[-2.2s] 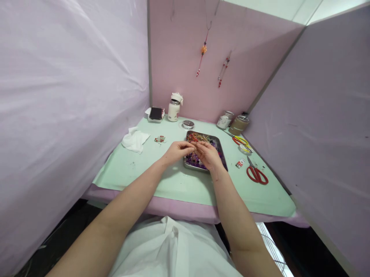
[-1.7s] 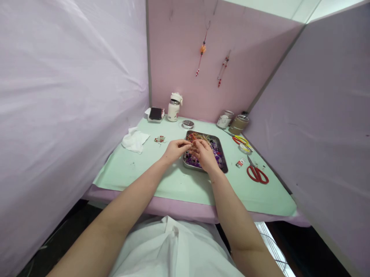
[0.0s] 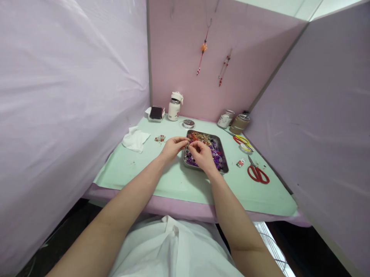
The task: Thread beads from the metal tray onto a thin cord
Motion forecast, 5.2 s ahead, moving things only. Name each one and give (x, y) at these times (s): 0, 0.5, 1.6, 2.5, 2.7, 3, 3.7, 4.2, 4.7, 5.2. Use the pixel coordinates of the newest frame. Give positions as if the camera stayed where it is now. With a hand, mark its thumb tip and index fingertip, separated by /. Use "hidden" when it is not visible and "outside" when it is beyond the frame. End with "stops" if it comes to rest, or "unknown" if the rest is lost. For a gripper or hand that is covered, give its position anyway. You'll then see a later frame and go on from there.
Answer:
thin beaded cord: (188, 144) (190, 144) (190, 145) (186, 148) (185, 148) (185, 148) (181, 144) (179, 141) (176, 140) (169, 142)
left hand: (190, 142)/(189, 140) (192, 145)/(192, 144) (190, 144)/(191, 143) (188, 142)/(189, 145) (186, 141)/(190, 144) (185, 140)/(188, 144) (179, 135)/(183, 141) (178, 135)/(181, 138) (172, 130)/(175, 136) (165, 131)/(167, 138)
right hand: (190, 146)/(190, 148) (193, 144)/(191, 143) (195, 144)/(194, 146) (201, 143)/(200, 145) (200, 143)/(199, 146) (199, 143)/(199, 146) (203, 141)/(203, 141) (208, 139)/(208, 140) (211, 138)/(210, 138) (204, 142)/(202, 144)

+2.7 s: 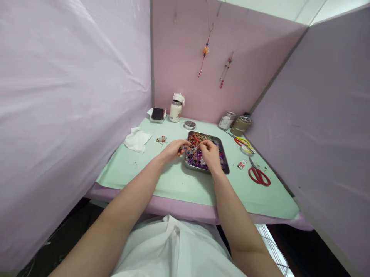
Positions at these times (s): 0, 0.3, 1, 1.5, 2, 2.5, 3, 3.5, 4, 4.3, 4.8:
thin beaded cord: (187, 148) (186, 149) (182, 145) (181, 142) (177, 140) (170, 143) (172, 153) (173, 154) (190, 148) (190, 148) (187, 146)
left hand: (188, 142)/(191, 145) (187, 141)/(190, 145) (180, 135)/(184, 141) (180, 136)/(183, 139) (173, 131)/(176, 137) (167, 131)/(168, 139) (172, 148)/(169, 154) (172, 146)/(170, 151) (194, 147)/(195, 146) (192, 147)/(191, 149) (189, 146)/(189, 147)
right hand: (201, 144)/(200, 147) (200, 144)/(200, 147) (204, 142)/(204, 142) (210, 140)/(209, 141) (212, 139)/(211, 140) (205, 143)/(203, 145) (204, 151)/(201, 149) (208, 147)/(206, 149) (195, 146)/(193, 148) (195, 147)/(194, 149) (206, 153)/(204, 154)

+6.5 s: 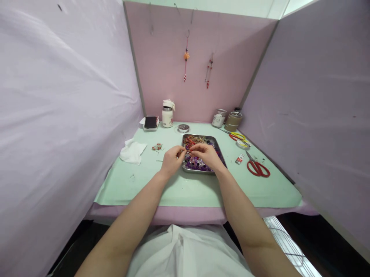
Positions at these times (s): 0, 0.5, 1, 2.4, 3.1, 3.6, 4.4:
thin beaded cord: (185, 152) (187, 152) (187, 152) (186, 152) (183, 150) (176, 155) (169, 157)
left hand: (185, 151)/(187, 152) (186, 152)/(188, 153) (186, 153)/(188, 153) (186, 152)/(189, 151) (185, 149)/(183, 147) (177, 151)/(180, 150) (173, 147)/(171, 148)
right hand: (191, 152)/(191, 150) (191, 152)/(190, 151) (191, 153)/(190, 151) (191, 152)/(190, 144) (188, 151)/(186, 146) (197, 145)/(194, 147) (179, 165)/(183, 162)

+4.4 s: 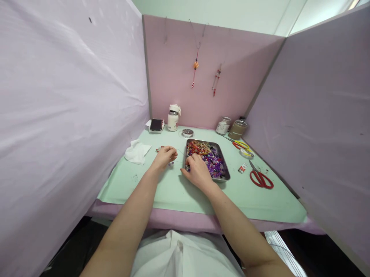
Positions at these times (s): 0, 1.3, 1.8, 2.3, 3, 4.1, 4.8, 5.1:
metal tray of beads: (206, 160) (214, 154) stops
thin beaded cord: (173, 160) (180, 164) stops
left hand: (178, 150)/(176, 151) (187, 157)/(185, 156) (187, 158)/(185, 157) (185, 161)/(186, 161) (187, 161)/(187, 162) (189, 157)/(188, 155) (188, 156)/(188, 156) (187, 155)/(188, 155)
right hand: (182, 169)/(186, 166) (188, 154)/(187, 156) (189, 153)/(188, 155) (189, 153)/(188, 154) (189, 153)/(187, 154) (189, 154)/(188, 155) stops

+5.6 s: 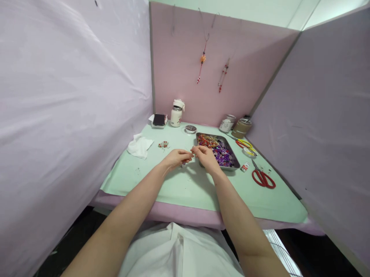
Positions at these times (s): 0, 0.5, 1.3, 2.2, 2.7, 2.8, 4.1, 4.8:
left hand: (194, 156)/(193, 157) (194, 160)/(193, 162) (192, 156)/(191, 158) (188, 159)/(189, 162) (188, 159)/(189, 162) (189, 159)/(189, 162) (189, 150)/(188, 153) (192, 150)/(189, 154)
right hand: (193, 148)/(191, 152) (190, 152)/(189, 154) (191, 152)/(190, 152) (190, 155)/(188, 157) (191, 156)/(190, 157) (191, 156)/(190, 155) (196, 148)/(194, 145) (192, 152)/(191, 152)

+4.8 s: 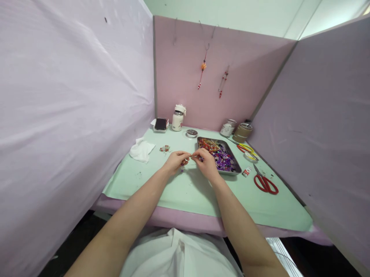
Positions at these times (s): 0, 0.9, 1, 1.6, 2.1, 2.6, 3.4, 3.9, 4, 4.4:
left hand: (193, 154)/(190, 158) (190, 157)/(187, 158) (190, 156)/(186, 158) (191, 156)/(188, 157) (187, 150)/(187, 151) (193, 151)/(190, 153) (195, 155)/(195, 156) (195, 157)/(193, 158) (194, 155)/(192, 157) (192, 154)/(189, 155)

